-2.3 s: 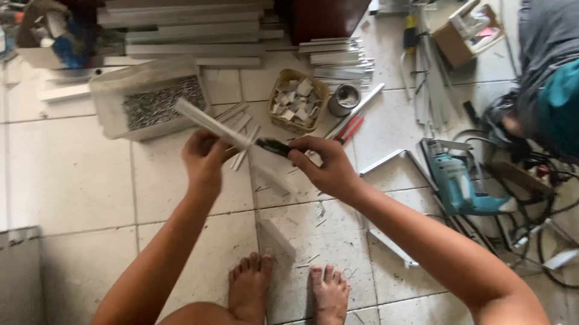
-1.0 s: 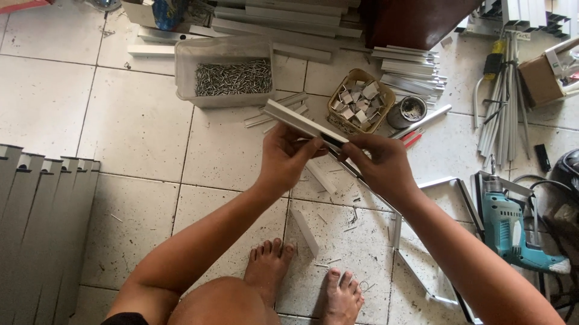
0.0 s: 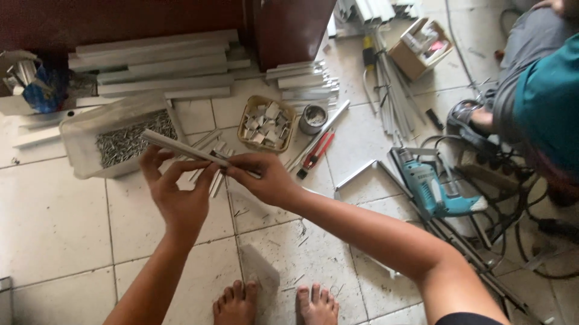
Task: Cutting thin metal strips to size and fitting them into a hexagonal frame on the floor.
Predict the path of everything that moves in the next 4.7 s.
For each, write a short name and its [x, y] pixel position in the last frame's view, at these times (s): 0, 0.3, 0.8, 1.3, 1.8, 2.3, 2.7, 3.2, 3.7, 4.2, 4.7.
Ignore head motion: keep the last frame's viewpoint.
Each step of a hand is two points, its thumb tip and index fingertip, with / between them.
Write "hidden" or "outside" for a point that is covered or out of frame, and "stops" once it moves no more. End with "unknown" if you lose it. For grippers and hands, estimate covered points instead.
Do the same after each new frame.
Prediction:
short aluminium channel piece: [185, 150] [175, 155] [148, 177] [152, 182] [160, 177] [162, 184] [161, 187] [165, 191] [170, 191] [187, 186] [195, 178]
black rubber strip threaded with aluminium segments: [312, 191] [235, 170] [290, 214] [280, 207] [288, 203] [326, 226] [325, 233] [320, 235] [320, 234] [307, 203] [305, 207]
left hand: [216, 160]/[204, 160] [195, 160]/[182, 167] [129, 174]/[123, 184] [102, 181]/[100, 186] [108, 177]/[103, 179] [128, 183]/[82, 172] [112, 181]/[105, 179] [106, 181]/[107, 181] [111, 180]/[111, 181] [125, 173]/[136, 156] [166, 164]/[184, 155]
right hand: [229, 170]/[226, 161] [226, 173]/[220, 168] [207, 176]/[197, 174] [203, 181]/[194, 182] [209, 175]/[201, 175] [211, 183]/[204, 184] [211, 195]/[202, 193] [217, 200]/[207, 198] [220, 202]/[215, 200] [230, 202]/[225, 202] [226, 216]/[225, 204]

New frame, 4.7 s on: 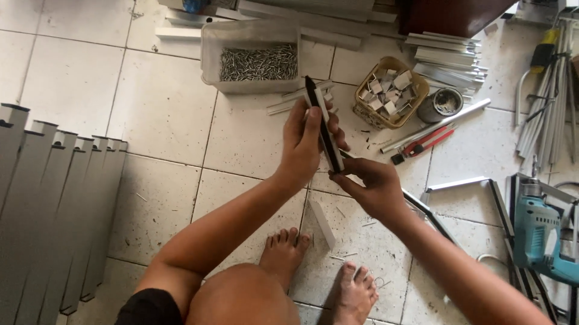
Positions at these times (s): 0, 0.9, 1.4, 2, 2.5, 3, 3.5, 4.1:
short aluminium channel piece: [326, 131] [336, 126] [330, 128] [354, 186] [336, 167] [350, 164] [342, 161] [342, 169]
black rubber strip threaded with aluminium segments: [425, 212] [416, 238] [413, 244] [457, 199] [425, 189] [412, 189] [400, 183] [407, 193]
short aluminium channel piece: hidden hidden hidden [346, 157] [329, 147] [328, 145] [321, 143] [321, 145]
red utility knife: [426, 143] [426, 143] [426, 143] [426, 143] [418, 155] [374, 192] [366, 187] [361, 185]
left hand: [312, 107]/[330, 104] [310, 109]/[333, 96] [313, 109]/[326, 101] [355, 189]/[354, 203] [348, 169]/[344, 177] [371, 168]/[361, 175] [366, 162]/[353, 178] [359, 168]/[348, 180]
right hand: [333, 179]/[337, 167] [362, 173]/[377, 163] [362, 175]/[372, 165] [440, 171]/[448, 173] [415, 155]/[412, 151] [377, 231]/[363, 178] [371, 205]/[360, 182] [363, 197]/[379, 171]

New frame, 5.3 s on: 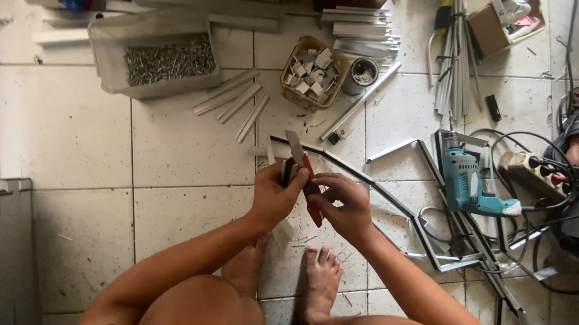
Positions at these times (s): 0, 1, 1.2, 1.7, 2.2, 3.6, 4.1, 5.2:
short aluminium channel piece: [289, 172] [306, 185] [308, 192] [308, 200] [309, 205] [315, 211] [325, 200] [314, 178]
black rubber strip threaded with aluminium segments: [385, 192] [349, 176] [350, 175] [349, 176] [350, 176] [343, 171] [346, 173] [346, 177]
short aluminium channel piece: [271, 150] [258, 162] [256, 164] [257, 166] [257, 168] [261, 176] [261, 168] [258, 164]
red utility knife: [308, 183] [361, 207] [354, 211] [349, 218] [350, 221] [348, 203] [365, 191] [363, 200]
left hand: [308, 168]/[297, 188] [307, 181]/[310, 197] [307, 195]/[310, 204] [307, 203]/[308, 212] [309, 208]/[305, 219] [316, 214]/[323, 224] [320, 196]/[329, 205] [308, 175]/[312, 190]
right hand: [309, 193]/[312, 179] [348, 209]/[343, 190] [343, 219]/[336, 187] [338, 222]/[330, 193] [338, 223]/[330, 199] [340, 198]/[336, 192] [347, 205]/[341, 184] [358, 201]/[345, 205]

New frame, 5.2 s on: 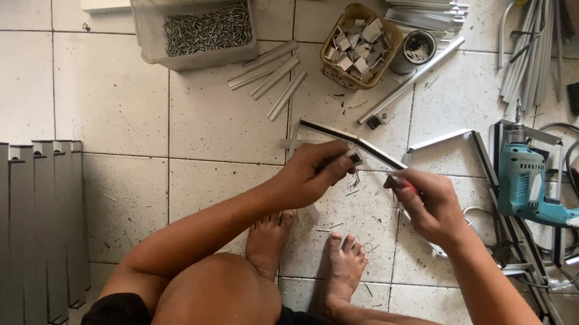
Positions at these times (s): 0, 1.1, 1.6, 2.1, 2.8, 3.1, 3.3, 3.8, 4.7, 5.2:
short aluminium channel piece: [353, 159] [268, 177] [290, 177] [299, 189] [300, 198] [308, 202] [296, 185] [222, 150] [212, 157] [212, 157]
black rubber strip threaded with aluminium segments: [389, 160] [396, 195] [403, 164] [403, 158] [405, 168] [403, 164] [403, 164] [403, 164] [417, 167] [409, 158]
short aluminium channel piece: [294, 140] hidden [296, 141] [303, 143] [302, 147] [268, 111] [268, 111] [268, 111] [352, 181] [346, 187]
red utility knife: [405, 186] [328, 144] [320, 142] [333, 194] [329, 197] [340, 187] [346, 182] [363, 198] [392, 182] [384, 172]
left hand: [346, 156]/[350, 172] [239, 185]/[245, 164] [288, 179]/[294, 188] [299, 182]/[307, 193] [301, 194]/[311, 203] [306, 196]/[310, 211] [295, 182]/[296, 195] [232, 144]/[231, 125] [354, 179]/[352, 178] [351, 177]/[348, 198]
right hand: [401, 188]/[385, 191] [314, 169]/[312, 166] [308, 171]/[305, 142] [329, 197]/[323, 199] [323, 203]/[318, 199] [336, 190]/[333, 185] [348, 185]/[342, 193] [365, 202]/[358, 210] [370, 176]/[373, 169] [367, 167]/[363, 168]

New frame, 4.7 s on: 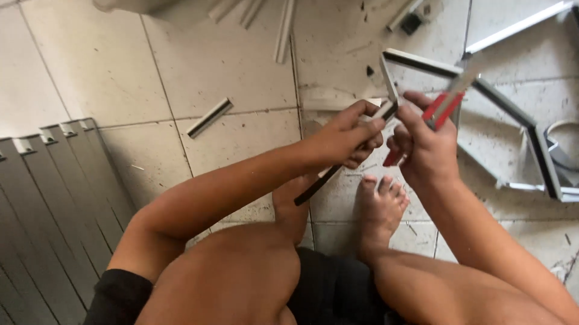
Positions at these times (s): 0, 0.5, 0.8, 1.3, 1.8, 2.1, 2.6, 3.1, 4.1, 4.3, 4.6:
black rubber strip threaded with aluminium segments: [479, 83] [468, 72] [477, 73] stops
short aluminium channel piece: [371, 126] [359, 138] [355, 139] [352, 139] [350, 138] [351, 139] [351, 138] [349, 137] stops
red utility knife: [438, 113] [426, 100] [429, 83] [415, 98] [410, 95] [405, 93] [406, 87] [403, 92] stops
left hand: [380, 118]/[380, 114] [375, 116]/[371, 145] [373, 117]/[366, 146] [367, 116]/[364, 143] [365, 117]/[363, 145] [364, 116]/[362, 144] [362, 114]/[361, 143] stops
right hand: [404, 109]/[410, 96] [400, 96]/[396, 97] [403, 73]/[407, 70] [381, 104]/[386, 100] [380, 95]/[389, 92] [377, 90]/[385, 91] [379, 84]/[378, 89] [370, 94]/[376, 96] [371, 100]/[380, 103] stops

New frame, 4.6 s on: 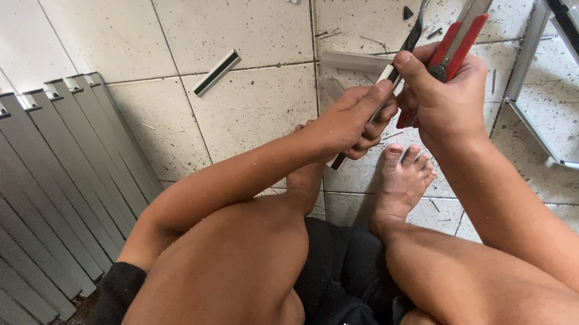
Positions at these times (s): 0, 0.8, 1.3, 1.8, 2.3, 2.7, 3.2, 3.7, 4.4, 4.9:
black rubber strip threaded with aluminium segments: [563, 16] outside outside outside outside outside outside outside outside outside
short aluminium channel piece: [365, 113] [364, 94] [360, 117] [361, 134] [365, 141] [365, 140] [365, 144] [367, 145] [379, 157] [373, 143]
red utility knife: [451, 54] [446, 76] [404, 127] [399, 134] [404, 141] [401, 148] [400, 150] [399, 144] [414, 152] [406, 149]
left hand: [385, 82]/[384, 119] [369, 90]/[375, 107] [361, 113]/[363, 135] [363, 134]/[371, 152] [364, 142]/[377, 152] [364, 142]/[382, 149] [364, 146]/[386, 149] [364, 151]/[373, 167] [376, 152]/[365, 175] [366, 142]/[374, 158]
right hand: [403, 59]/[412, 62] [389, 77]/[394, 80] [396, 140]/[395, 135] [397, 157]/[395, 131] [405, 162]/[386, 138] [403, 167]/[384, 137] [398, 174]/[386, 138] [398, 167]/[392, 136] [414, 174]/[399, 150] [407, 173]/[391, 146]

